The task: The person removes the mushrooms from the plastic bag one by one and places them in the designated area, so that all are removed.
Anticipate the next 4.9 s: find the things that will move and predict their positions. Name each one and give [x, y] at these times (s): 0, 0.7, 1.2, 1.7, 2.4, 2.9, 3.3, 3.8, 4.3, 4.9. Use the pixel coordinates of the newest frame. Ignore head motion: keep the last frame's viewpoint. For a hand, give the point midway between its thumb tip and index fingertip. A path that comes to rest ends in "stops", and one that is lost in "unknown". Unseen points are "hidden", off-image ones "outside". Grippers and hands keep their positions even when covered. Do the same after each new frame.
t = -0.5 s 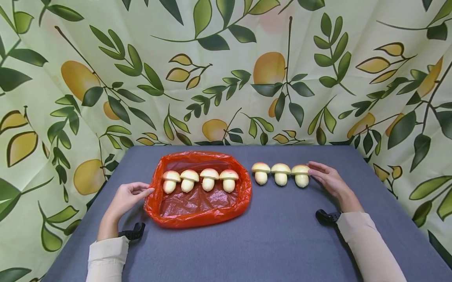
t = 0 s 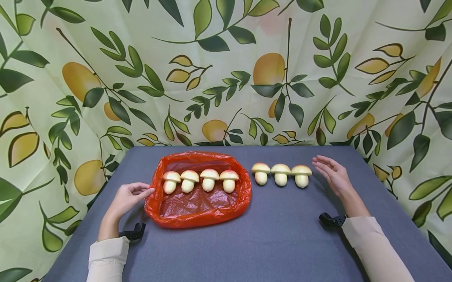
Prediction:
toy mushroom with a reddish cap: [229, 180] [229, 180] [229, 180] [229, 180] [229, 180] [229, 180] [229, 180] [229, 180] [228, 181] [226, 190]
right hand: [321, 162] [307, 167] [290, 172] [279, 174] [267, 177] [257, 177] [245, 176] [231, 174] [227, 179] [227, 186]

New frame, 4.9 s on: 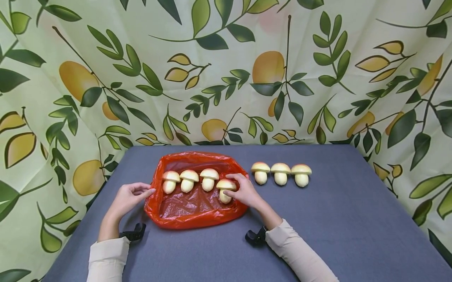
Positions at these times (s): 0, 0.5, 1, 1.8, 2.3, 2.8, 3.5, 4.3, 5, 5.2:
toy mushroom with a reddish cap: [226, 190] [225, 190] [225, 191] [228, 189] [243, 192] [261, 196] stops
right hand: [227, 186] [227, 186] [228, 187] [231, 185] [247, 187] [266, 190] stops

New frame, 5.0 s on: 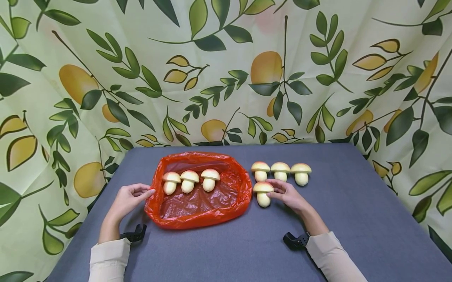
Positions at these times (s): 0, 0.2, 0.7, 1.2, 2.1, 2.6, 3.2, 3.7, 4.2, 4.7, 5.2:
right hand: [268, 189] [269, 189] [270, 188] [274, 178] [250, 180] [236, 182] [220, 181] [217, 175] [214, 175] stops

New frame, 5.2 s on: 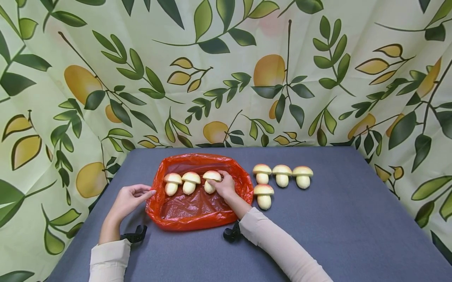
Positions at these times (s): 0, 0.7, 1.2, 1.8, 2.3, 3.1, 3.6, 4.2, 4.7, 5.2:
toy mushroom with a reddish cap: [211, 181] [210, 182] [211, 184] [213, 187] [221, 190] [236, 197] [248, 196] [264, 189] [274, 188] [283, 188]
right hand: [214, 176] [213, 178] [214, 180] [216, 183] [223, 184] [238, 192] [251, 190] [267, 184] [278, 183] [288, 183]

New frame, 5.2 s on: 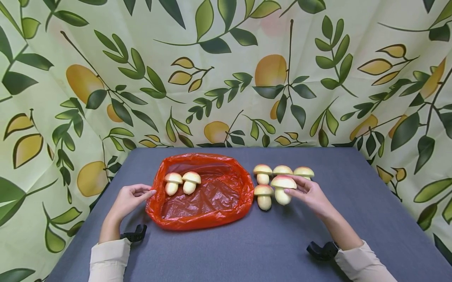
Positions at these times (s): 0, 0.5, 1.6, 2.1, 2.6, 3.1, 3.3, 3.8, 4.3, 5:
toy mushroom with a reddish cap: [283, 189] [286, 194] [287, 198] [286, 197] [287, 197] [286, 197] [287, 197] [289, 197] [285, 197] [286, 199]
right hand: [288, 184] [290, 188] [290, 193] [290, 193] [290, 194] [290, 193] [291, 193] [294, 193] [291, 193] [295, 190]

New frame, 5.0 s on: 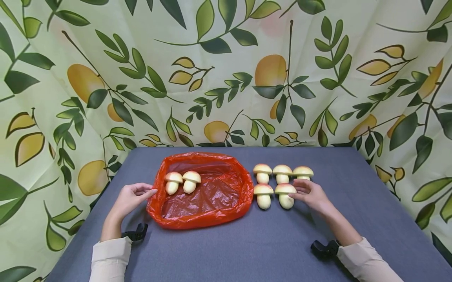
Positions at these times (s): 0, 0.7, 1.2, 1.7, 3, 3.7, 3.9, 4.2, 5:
right hand: [294, 189] [278, 182] [259, 184] [244, 186] [206, 189] [198, 183] [198, 181] [197, 179] [195, 178]

